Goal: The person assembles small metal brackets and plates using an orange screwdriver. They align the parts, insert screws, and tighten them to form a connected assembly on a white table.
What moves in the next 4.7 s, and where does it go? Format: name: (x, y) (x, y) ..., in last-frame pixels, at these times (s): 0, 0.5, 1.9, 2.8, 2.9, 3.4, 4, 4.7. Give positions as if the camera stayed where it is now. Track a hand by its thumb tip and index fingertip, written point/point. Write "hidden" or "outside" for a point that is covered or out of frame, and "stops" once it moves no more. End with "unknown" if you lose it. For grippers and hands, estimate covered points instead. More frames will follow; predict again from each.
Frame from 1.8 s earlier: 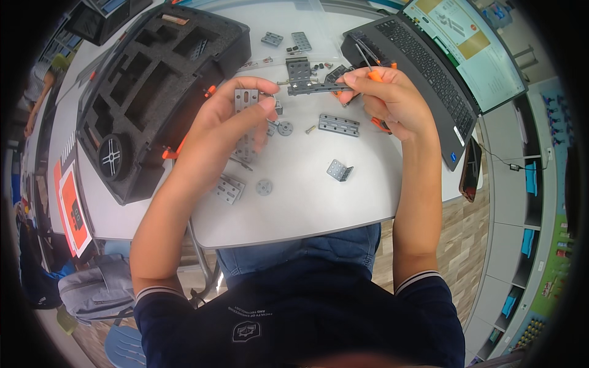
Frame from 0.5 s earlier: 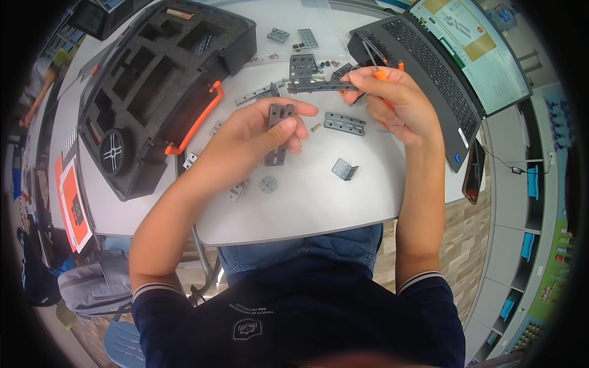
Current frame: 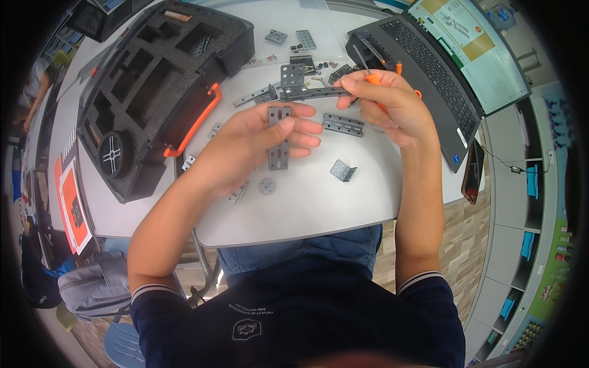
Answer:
orange screwdriver: (374, 79) (374, 80) (367, 88) stops
gray perforated strip with angle bracket: (302, 90) (301, 93) (297, 115) stops
left hand: (294, 118)/(310, 114) (303, 127)/(315, 111) (306, 142)/(313, 132) (306, 136)/(311, 126) (306, 136)/(312, 126) (318, 151)/(313, 115) (310, 133)/(303, 92) (301, 125)/(307, 101)
right hand: (347, 79)/(335, 84) (347, 81)/(335, 87) (341, 98)/(329, 102) (338, 97)/(328, 101) unknown

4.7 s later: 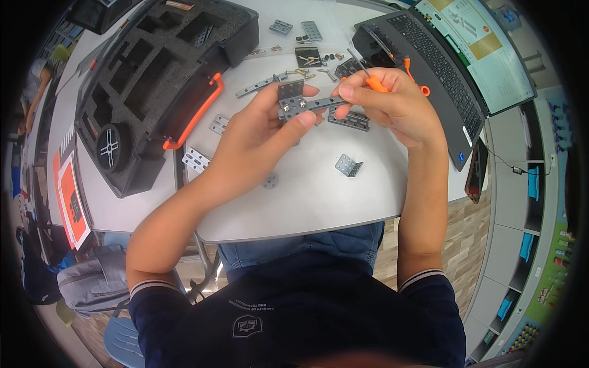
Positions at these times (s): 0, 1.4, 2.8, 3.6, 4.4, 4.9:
orange screwdriver: (374, 83) (378, 49) (328, 64) (324, 79) (334, 88) (336, 86)
gray perforated strip with angle bracket: (300, 105) (305, 113) (304, 110) (304, 111) (310, 113) (311, 114)
left hand: (307, 117)/(313, 93) (315, 133)/(314, 106) (314, 125)/(311, 104) (315, 126)/(313, 104) (320, 132)/(316, 107) (319, 132)/(315, 107)
right hand: (344, 91)/(335, 94) (380, 50)/(354, 41) (336, 44)/(334, 11) (348, 43)/(323, 17) (347, 83)/(342, 40) (353, 71)/(341, 35)

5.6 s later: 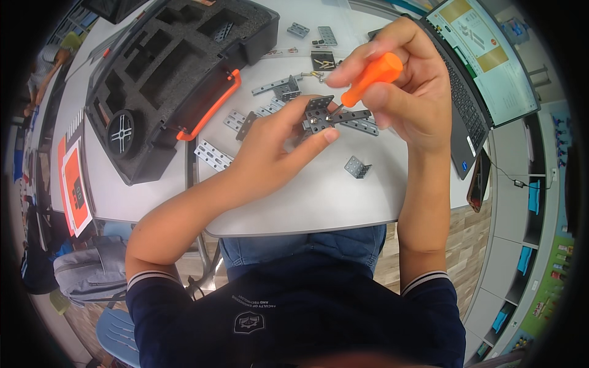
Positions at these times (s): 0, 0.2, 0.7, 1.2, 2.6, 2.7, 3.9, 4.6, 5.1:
right hand: (372, 86)/(360, 51) (378, 73)/(346, 40) (363, 84)/(374, 38) (377, 81)/(353, 64) (403, 80)/(368, 48) (399, 79)/(370, 50) (392, 84)/(361, 53) (396, 90)/(377, 64) (406, 93)/(354, 68)

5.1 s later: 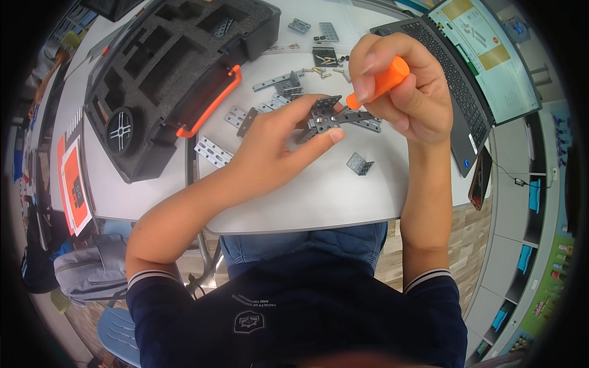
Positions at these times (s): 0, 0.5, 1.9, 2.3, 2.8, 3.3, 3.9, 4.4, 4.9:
orange screwdriver: (366, 92) (363, 89) (365, 92) (362, 91) (361, 90) (364, 91) (362, 95) (365, 86) (361, 79)
left hand: (340, 137)/(336, 108) (340, 133)/(335, 104) (340, 135)/(334, 107) (339, 134)/(334, 108) (338, 134)/(334, 108) (340, 136)/(335, 107) (338, 137)/(333, 106) (337, 139)/(331, 113) (338, 137)/(325, 119)
right hand: (410, 89)/(358, 63) (375, 90)/(381, 47) (408, 90)/(368, 40) (403, 78)/(370, 49) (420, 67)/(352, 56) (399, 80)/(363, 57) (402, 93)/(362, 64) (410, 79)/(369, 49) (397, 60)/(364, 44)

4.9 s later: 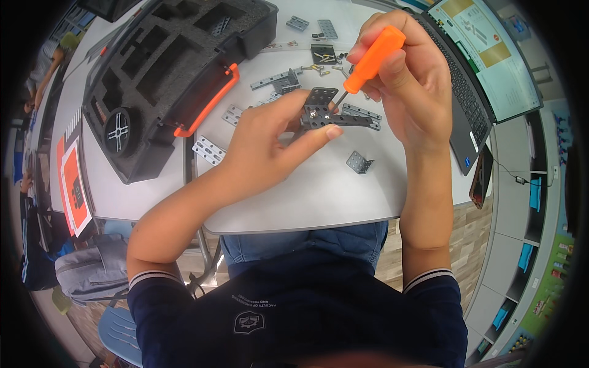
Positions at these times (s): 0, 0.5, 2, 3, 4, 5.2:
orange screwdriver: (359, 76) (384, 48) (381, 23) (345, 40) (338, 48) (341, 57)
gray perforated strip with angle bracket: (326, 112) (320, 110) (306, 65) (291, 52) (285, 50) (290, 59)
gray perforated metal plate: (298, 134) (283, 128) (275, 67) (266, 59) hidden (266, 64)
left hand: (336, 135)/(324, 118) (287, 57)/(321, 74) (295, 63)/(294, 66) (282, 67)/(274, 44) (274, 62)/(281, 39) (278, 73)/(270, 54)
right hand: (396, 56)/(363, 41) (424, 23)/(399, 21) (393, 26)/(385, 15) (355, 41)/(352, 26) (353, 42)/(352, 52) (351, 46)/(359, 76)

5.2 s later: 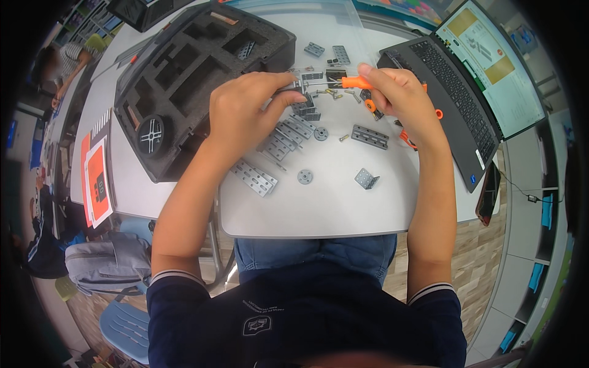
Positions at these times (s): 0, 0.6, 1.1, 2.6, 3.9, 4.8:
orange screwdriver: (351, 82) (350, 72) (350, 69) (349, 74) (355, 75) (350, 70)
gray perforated strip with angle bracket: (306, 84) (305, 83) (305, 81) (311, 102) (314, 106) (308, 101)
left hand: (296, 96)/(290, 79) (301, 95)/(289, 80) (303, 94)/(288, 77) (310, 99)/(302, 97) (313, 102)/(304, 98) (304, 95)/(297, 93)
right hand: (359, 72)/(367, 100) (365, 68)/(368, 71) (367, 64)/(364, 49) (365, 70)/(363, 62) (365, 71)/(365, 68) (366, 69)/(365, 61)

